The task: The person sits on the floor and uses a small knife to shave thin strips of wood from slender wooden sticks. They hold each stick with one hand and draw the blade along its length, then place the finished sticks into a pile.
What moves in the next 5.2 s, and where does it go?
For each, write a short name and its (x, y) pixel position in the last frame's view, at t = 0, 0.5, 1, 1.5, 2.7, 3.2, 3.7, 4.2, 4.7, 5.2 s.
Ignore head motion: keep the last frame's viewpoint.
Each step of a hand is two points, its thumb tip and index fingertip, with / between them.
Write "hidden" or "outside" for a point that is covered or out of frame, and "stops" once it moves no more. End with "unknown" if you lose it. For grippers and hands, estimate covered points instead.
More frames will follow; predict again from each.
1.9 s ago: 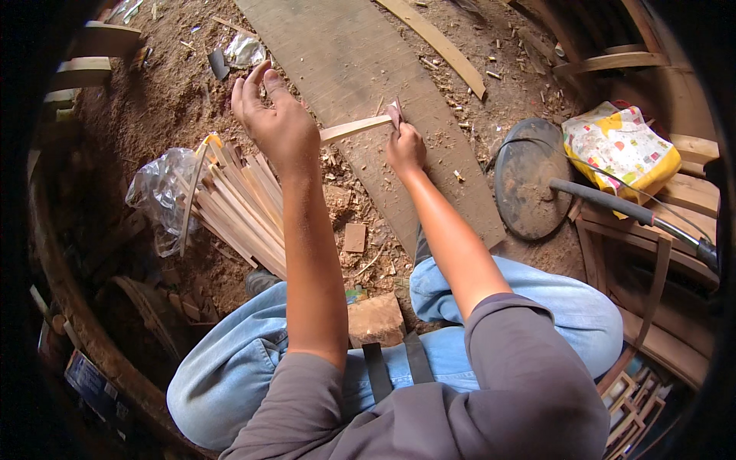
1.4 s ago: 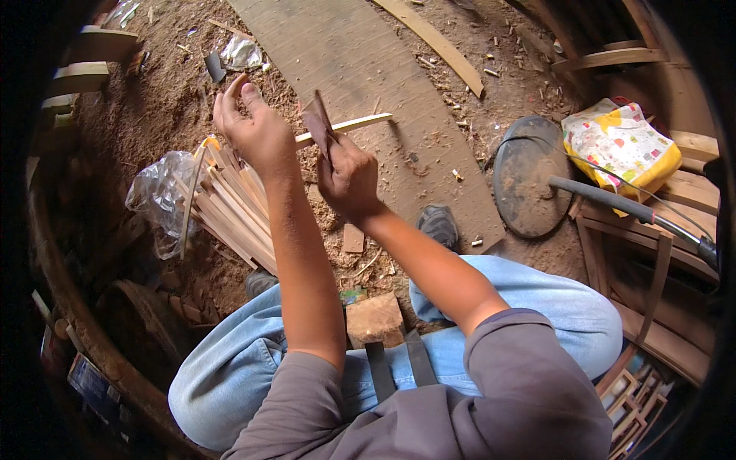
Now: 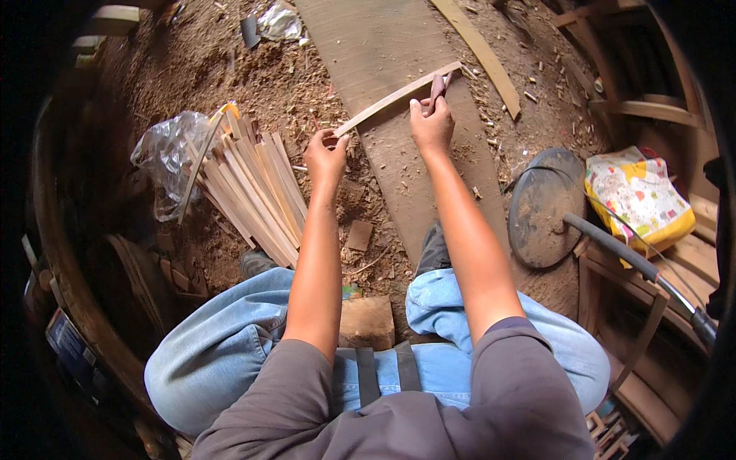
slender wooden stick: (397, 95) (386, 93) (386, 84) (380, 74) (376, 95) (362, 88) (371, 95) (354, 138) (351, 121) (336, 130)
folded reddish-brown sandpaper: (439, 89) (439, 80) (430, 64) (409, 52) (393, 71) (398, 61) (413, 69) (397, 104) (330, 129) (354, 116)
left hand: (344, 137)/(333, 133) (359, 114)/(351, 98) (381, 97)/(354, 72) (381, 90)/(352, 63) (355, 86)/(353, 77) (339, 83)/(329, 68) (349, 95)/(337, 69) (303, 76)/(328, 66) (276, 65)/(274, 51) (282, 74)/(284, 44)
right hand: (412, 102)/(423, 107) (402, 80)/(419, 78) (410, 72)/(400, 78) (395, 50)/(387, 69) (373, 76)/(377, 84) (376, 81)/(381, 87) (394, 80)/(392, 84) (378, 120)/(377, 116) (332, 164)/(318, 120) (358, 144)/(343, 108)

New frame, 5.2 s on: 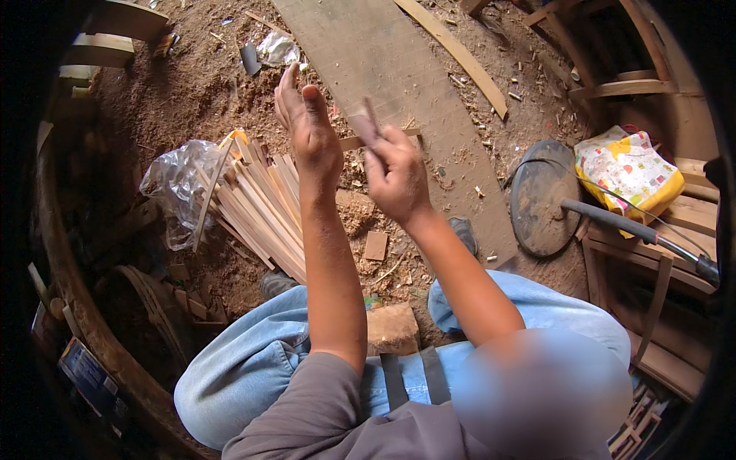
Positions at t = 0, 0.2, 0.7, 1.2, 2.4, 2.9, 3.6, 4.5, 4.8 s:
slender wooden stick: (355, 143) (361, 139) (407, 131) (398, 132) (393, 118) (391, 117) (365, 140) (373, 126) (366, 124)
folded reddish-brown sandpaper: (368, 129) (374, 126) (369, 123) (371, 129) (402, 101) (403, 83) (378, 91) (388, 94) (395, 94)
left hand: (309, 93)/(298, 67) (324, 88)/(300, 54) (348, 76)/(323, 43) (357, 75)/(332, 46) (390, 130)/(376, 117) (411, 94)/(399, 99) (270, 91)/(314, 60) (280, 61)/(319, 33) (283, 76)/(329, 55)
right hand: (374, 154)/(358, 123) (382, 150)/(364, 122) (383, 163)/(367, 126) (381, 170)/(370, 132) (404, 121)/(394, 93) (403, 103)/(395, 105) (377, 110)/(372, 109) (388, 109)/(381, 113) (388, 112)/(382, 111)

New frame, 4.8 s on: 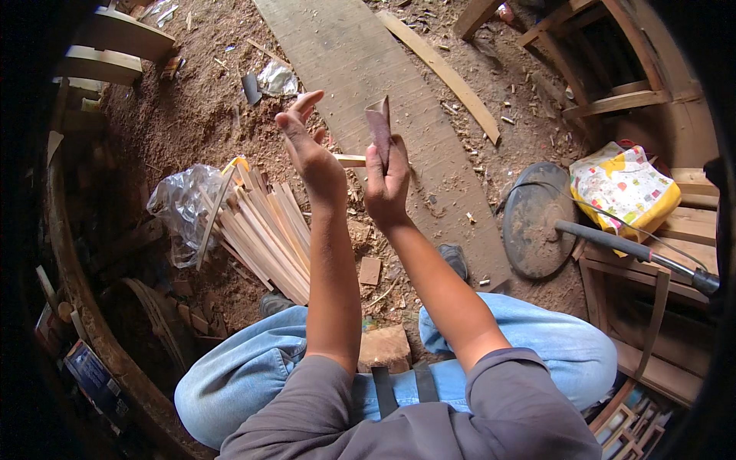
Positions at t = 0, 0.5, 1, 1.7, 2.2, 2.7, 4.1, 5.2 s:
slender wooden stick: (352, 161) (354, 166) (347, 159) (353, 158) (353, 160) (368, 158) (345, 165) (370, 157)
folded reddish-brown sandpaper: (381, 130) (379, 129) (355, 145) (365, 147) (364, 147) (401, 154) stops
left hand: (273, 119)/(317, 95) (301, 105)/(348, 90) (307, 99)/(340, 94) (305, 96)/(335, 97) (304, 99)/(329, 98) (319, 93)/(340, 94) (278, 118)/(305, 110) (324, 110)/(336, 100)
right hand: (374, 147)/(369, 146) (375, 145)/(370, 145) (357, 175)/(351, 160) (369, 172)/(364, 164) (371, 175)/(361, 152) (402, 167)/(397, 149) (392, 169)/(393, 150) (391, 166)/(398, 141)

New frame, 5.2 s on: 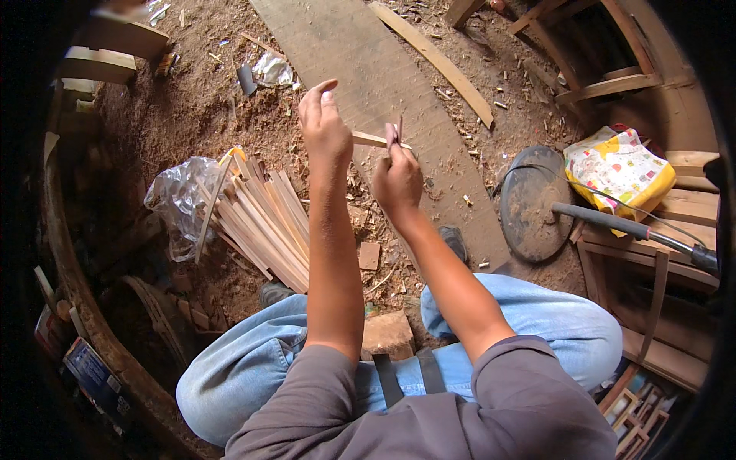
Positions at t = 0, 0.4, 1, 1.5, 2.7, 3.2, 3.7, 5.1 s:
slender wooden stick: (367, 139) (369, 138) (373, 139) (440, 148) (340, 124) (341, 137) (345, 146) (368, 122)
folded reddish-brown sandpaper: (393, 135) (400, 139) (394, 132) (406, 171) (362, 106) (345, 113) (348, 131) (334, 100)
left hand: (321, 94)/(332, 85) (319, 92)/(329, 84) (325, 93)/(334, 83) (360, 160)/(348, 160) (357, 120)/(345, 123) (306, 101)/(318, 102) (300, 77)/(315, 69) (367, 7)/(357, 18)
right hand: (388, 148)/(393, 123) (394, 157)/(402, 135) (383, 152)/(386, 139) (406, 190)/(402, 169) (363, 131)/(352, 99) (350, 144)/(341, 124) (344, 157)/(338, 134) (350, 122)/(336, 111)

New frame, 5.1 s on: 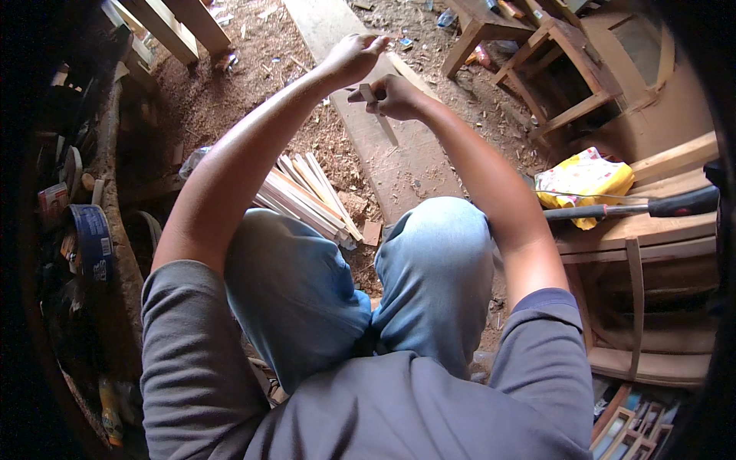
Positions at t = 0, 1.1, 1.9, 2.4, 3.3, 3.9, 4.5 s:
slender wooden stick: (378, 113) (358, 101) (351, 96) (353, 108) (356, 114) (350, 123) (351, 120)
folded reddish-brown sandpaper: (360, 95) (360, 102) (355, 95) (366, 120) (363, 129) (374, 137) (372, 139)
left hand: (388, 41)/(381, 49) (359, 45)/(365, 49) (341, 48)/(342, 43) (346, 46)/(341, 41) (353, 48)/(343, 44) (351, 55)/(345, 53) (355, 53)/(349, 49)
right hand: (367, 110)/(359, 104) (358, 114)/(353, 102) (359, 116)/(349, 92) (367, 138)/(362, 134) (364, 141)/(364, 147) (374, 145)/(371, 147) (368, 150)/(363, 150)

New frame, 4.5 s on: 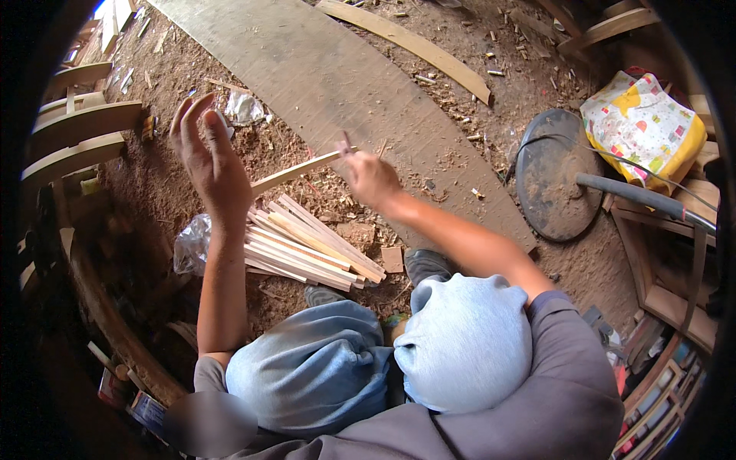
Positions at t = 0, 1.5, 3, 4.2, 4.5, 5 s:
folded reddish-brown sandpaper: (346, 147) (356, 145) (342, 142) (316, 139) (299, 141) (327, 138)
left hand: (214, 113)/(213, 95) (217, 106)/(211, 97) (177, 122)/(195, 97) (199, 97)/(210, 81) (203, 103)/(219, 77) (242, 100)/(268, 80)
right hand: (347, 169)/(341, 167) (361, 162)/(358, 154) (350, 161)/(347, 163) (319, 164)/(314, 142) (309, 167)/(289, 144) (326, 158)/(334, 157)

